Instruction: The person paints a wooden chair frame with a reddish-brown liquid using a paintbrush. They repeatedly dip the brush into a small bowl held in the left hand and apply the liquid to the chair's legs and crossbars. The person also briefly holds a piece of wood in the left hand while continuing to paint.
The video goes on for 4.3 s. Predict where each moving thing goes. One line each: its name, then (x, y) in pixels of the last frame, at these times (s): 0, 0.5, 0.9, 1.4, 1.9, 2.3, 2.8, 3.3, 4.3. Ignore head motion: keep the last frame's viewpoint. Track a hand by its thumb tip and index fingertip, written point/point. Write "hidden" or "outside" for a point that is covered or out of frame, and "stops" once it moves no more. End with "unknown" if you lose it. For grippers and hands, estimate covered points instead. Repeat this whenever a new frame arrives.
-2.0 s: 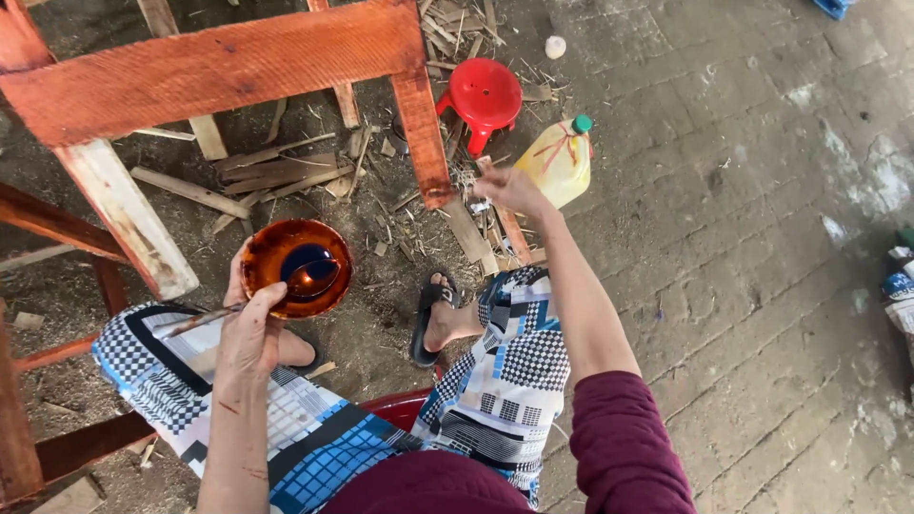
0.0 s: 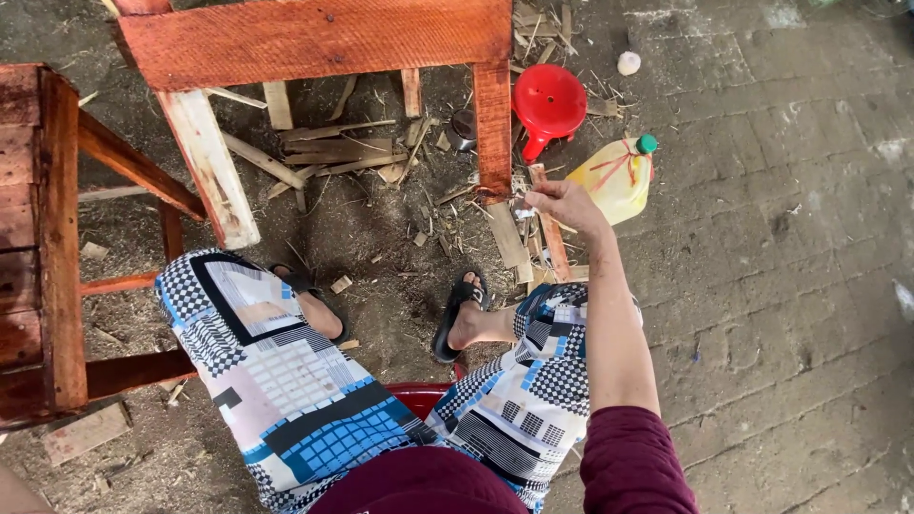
wooden chair frame: (321, 43) (321, 43) (321, 43) (321, 43) (332, 42) (350, 18) (349, 7) outside outside
stained paintbrush: (507, 196) (502, 188) (516, 164) (524, 144) (542, 126) (579, 106) (577, 95) (585, 86) (553, 115)
right hand: (522, 197)/(525, 202) (520, 189)/(524, 193) (528, 169)/(529, 176) (532, 155)/(530, 160) (537, 150)/(525, 168) (564, 126)/(555, 128) (561, 119)/(544, 125) (563, 111)/(544, 120) (558, 135)/(549, 136)

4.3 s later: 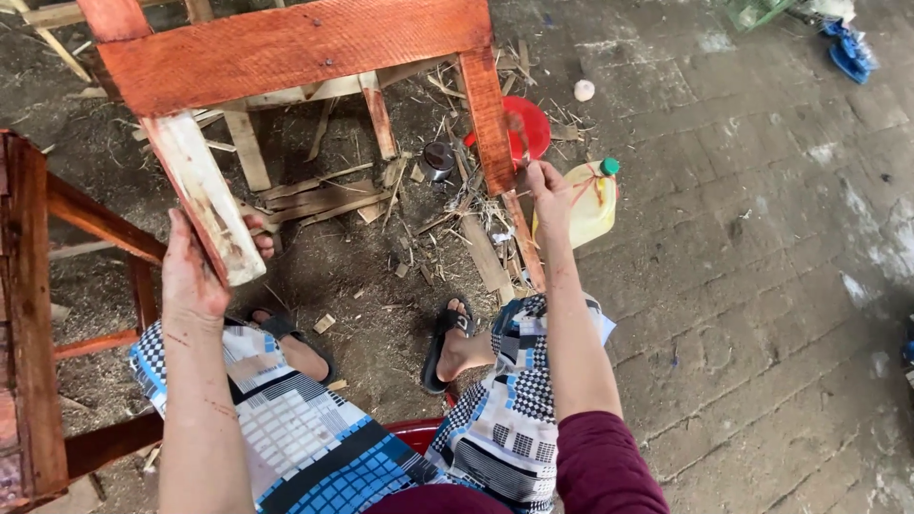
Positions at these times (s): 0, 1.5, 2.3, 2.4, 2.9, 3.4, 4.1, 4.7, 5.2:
wooden chair frame: (300, 51) (303, 47) (303, 57) (305, 59) (301, 67) (307, 61) (314, 73) (302, 71) (304, 64)
stained paintbrush: (523, 146) (516, 133) (493, 62) (490, 59) (503, 68) (537, 123) (536, 183) (564, 180) (526, 125)
right hand: (529, 164)/(521, 165) (557, 121)/(573, 139) (521, 53)/(549, 53) (507, 58)/(541, 43) (522, 59)/(544, 58) (548, 109)/(564, 122) (555, 173)/(557, 172) (578, 188)/(581, 186) (534, 142)/(533, 147)

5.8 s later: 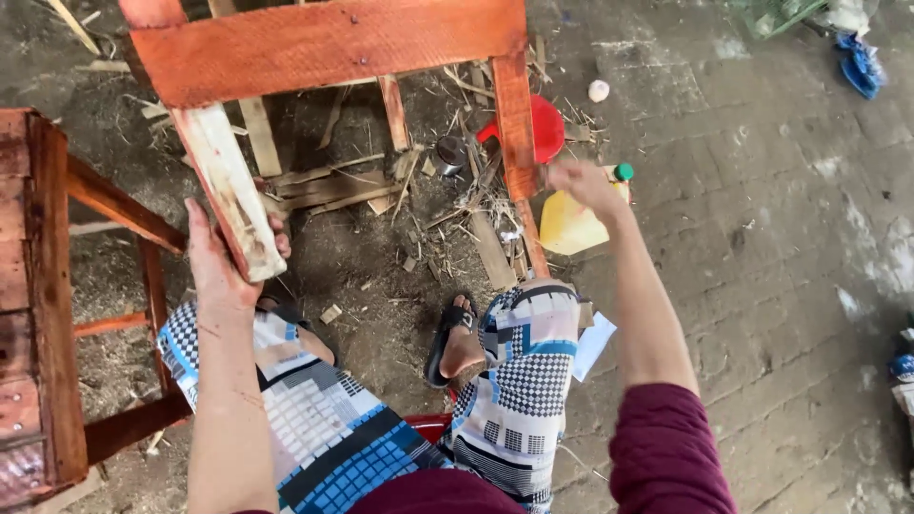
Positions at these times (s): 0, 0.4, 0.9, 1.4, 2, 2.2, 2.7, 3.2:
stained paintbrush: (537, 174) (543, 79) (543, 110) (483, 98) (380, 124) (357, 141) (337, 149) (344, 144)
left hand: (187, 202)/(256, 193) (186, 197)/(256, 192) (197, 199)/(268, 190) (198, 205)/(270, 199) (156, 349)/(129, 329) (97, 459)/(48, 486) outside outside
right hand: (546, 174)/(547, 168) (550, 89)/(554, 94) (556, 111)/(557, 111) (504, 130)/(493, 144) (407, 150)/(396, 187) (380, 168)/(381, 204) (362, 176)/(363, 208) (368, 177)/(367, 204)

